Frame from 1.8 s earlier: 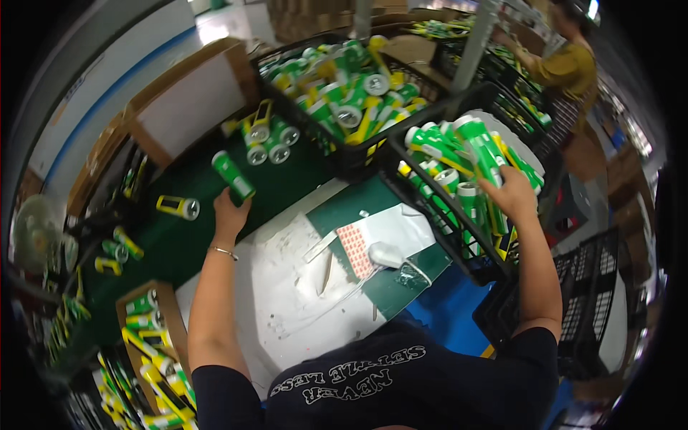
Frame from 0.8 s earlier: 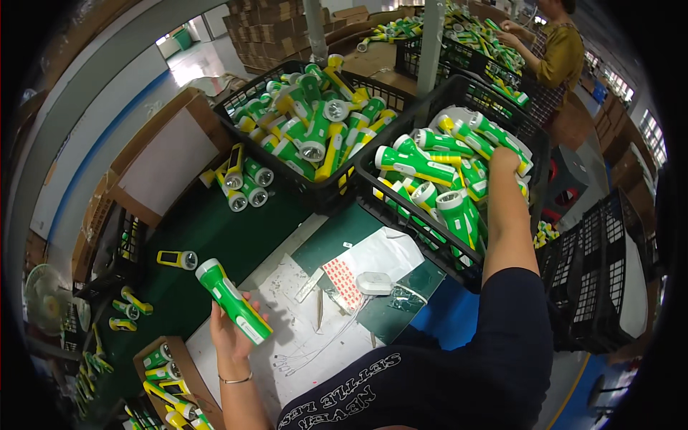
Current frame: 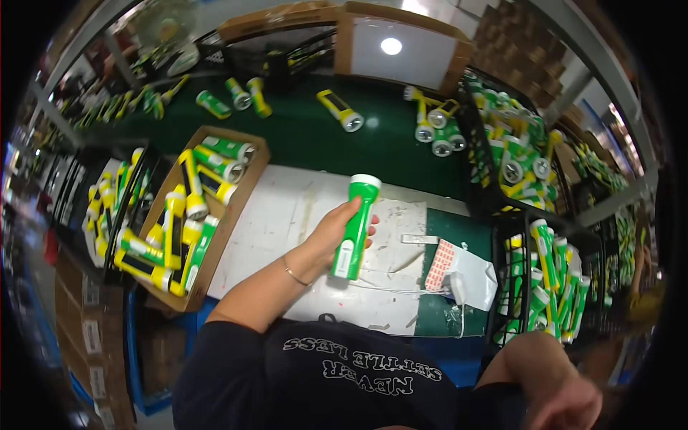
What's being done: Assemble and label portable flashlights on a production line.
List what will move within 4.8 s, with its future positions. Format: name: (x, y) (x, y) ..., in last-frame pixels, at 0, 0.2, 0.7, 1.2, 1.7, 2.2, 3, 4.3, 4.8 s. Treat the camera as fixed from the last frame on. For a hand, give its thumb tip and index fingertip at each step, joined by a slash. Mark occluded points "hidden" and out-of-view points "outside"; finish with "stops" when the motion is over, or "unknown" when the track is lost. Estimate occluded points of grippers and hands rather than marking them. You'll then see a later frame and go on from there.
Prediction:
green and yellow flashlight: (355, 227) (353, 232) (363, 238) (366, 291) (363, 289) (359, 272) (340, 241) (351, 249) (364, 256)
left hand: (357, 199)/(371, 211) (352, 201)/(368, 212) (360, 211)/(374, 217) (368, 232)/(385, 229) (379, 243)/(387, 238) (363, 247)/(370, 251) (327, 202)/(350, 215) (358, 226)/(362, 224) (361, 274)/(368, 242)

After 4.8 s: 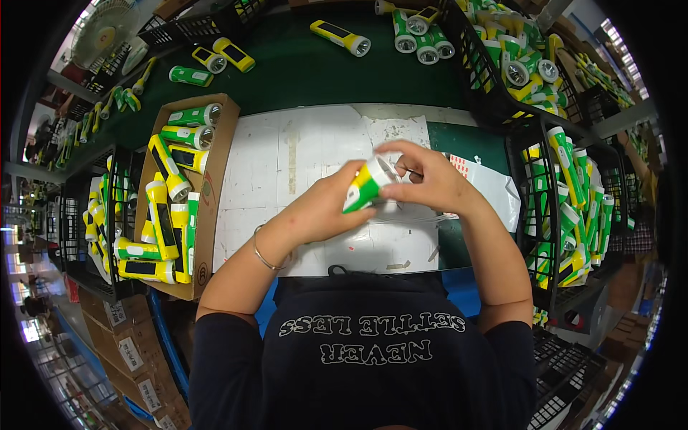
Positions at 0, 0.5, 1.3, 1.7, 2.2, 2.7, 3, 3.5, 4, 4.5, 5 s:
green and yellow flashlight: (365, 188) (352, 189) (342, 176) (351, 166) (369, 177) (379, 190) (374, 176) (352, 181) (357, 173) (381, 164) (567, 173)
white charging cable: (417, 224) (417, 224) (379, 212) (377, 213) (404, 218) stops
left hand: (366, 210)/(367, 171) (317, 220)/(318, 194) (352, 199)/(335, 158) (351, 189)/(338, 146) (359, 202)/(356, 162) (369, 223)/(368, 181) (369, 202)/(364, 155) (347, 154)/(361, 163) (351, 145)/(370, 161) (356, 140)/(390, 146) (355, 148)/(369, 135)
right hand: (388, 192)/(381, 159) (398, 208)/(386, 157) (367, 182)/(367, 181) (369, 176)/(371, 183) (388, 153)/(390, 145) (387, 158)/(390, 163) (389, 144)/(394, 155) (393, 188)/(386, 193) (356, 226)/(364, 234) (387, 224)/(395, 213) (565, 200)/(575, 218)

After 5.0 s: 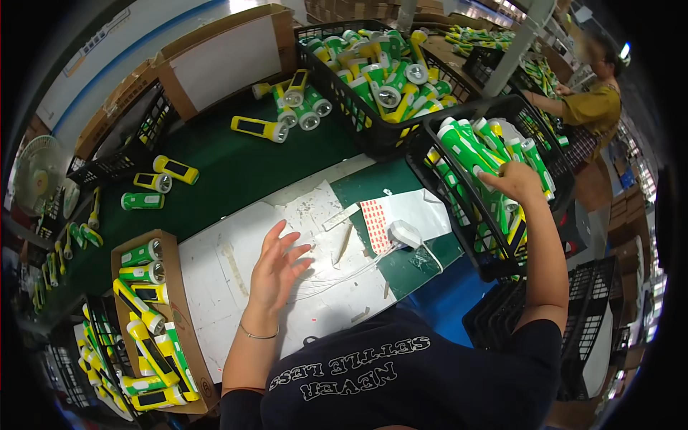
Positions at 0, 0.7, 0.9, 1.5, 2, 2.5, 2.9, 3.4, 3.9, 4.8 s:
green and yellow flashlight: (470, 154) (456, 150) stops
green and yellow flashlight: (259, 128) (262, 131) (267, 194) (280, 260) (281, 261) (306, 283) (307, 283) (313, 279) (285, 269) (281, 277)
left hand: (275, 242)/(284, 223) (254, 255)/(249, 244) (278, 231)/(248, 202) (263, 239)/(286, 243) (271, 241)/(282, 240) (274, 237)/(294, 230) (300, 235)/(300, 230) (295, 249)/(311, 242) (276, 246)/(283, 242) (286, 256)/(283, 246)
right hand: (478, 178)/(499, 184) (273, 141)/(286, 129) (263, 164)/(285, 183) (319, 248)/(324, 252) (307, 277)/(312, 270) (321, 317)/(317, 317) (315, 327)/(316, 329) (317, 320)/(318, 325) (323, 274)/(326, 277) (304, 275)/(332, 271)

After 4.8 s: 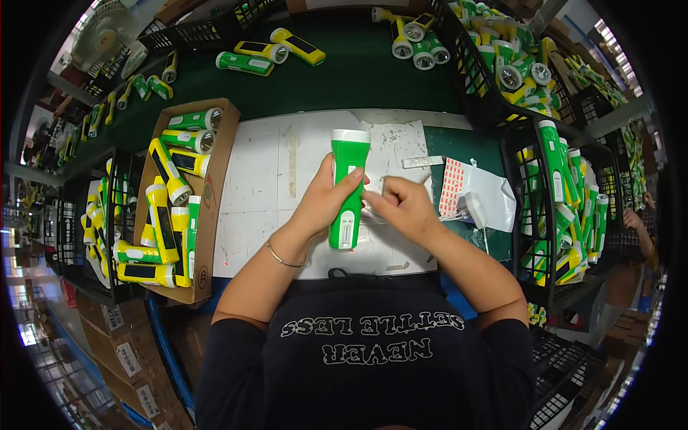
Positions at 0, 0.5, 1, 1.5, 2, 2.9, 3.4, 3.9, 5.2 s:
green and yellow flashlight: (347, 189) (366, 184) (351, 191) (328, 180) (327, 176) (349, 165) (352, 168) (304, 160) (575, 155)
green and yellow flashlight: (244, 63) (244, 63) (244, 63) (244, 63) (244, 63) (244, 63) (244, 63) (244, 63) (271, 70)
white charging cable: (373, 220) (373, 220) (373, 220) (359, 218) (354, 219) (377, 214) (378, 217) (372, 224) (397, 225)
left hand: (360, 170)/(358, 161) (371, 209)/(362, 170) (319, 226)/(319, 201) (341, 204)/(327, 175) (340, 196)/(324, 167) (351, 190)/(333, 154) (354, 194)/(339, 157) (329, 173)/(309, 149) (266, 58)/(274, 60)
right hand: (368, 199)/(397, 208) (385, 193)/(380, 155) (397, 201)/(385, 153) (352, 199)/(356, 187) (344, 199)/(348, 189) (370, 179)/(372, 183) (372, 182)/(375, 187) (365, 200)/(373, 195) (553, 188)/(575, 178)

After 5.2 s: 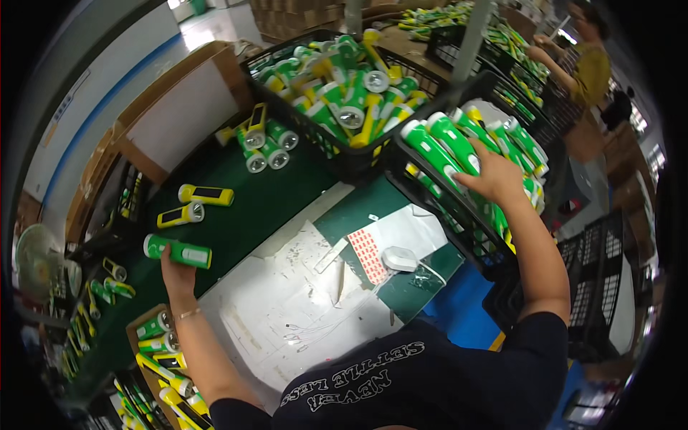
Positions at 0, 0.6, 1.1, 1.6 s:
green and yellow flashlight: (177, 252) (274, 304) (275, 326) (266, 340)
left hand: (167, 245)/(174, 240) (248, 281)/(271, 271) (250, 298)/(268, 288) (259, 297)/(279, 292)
right hand: (460, 176)/(475, 143) (494, 151)/(503, 134) (328, 297)/(325, 276) (327, 321)/(329, 312)

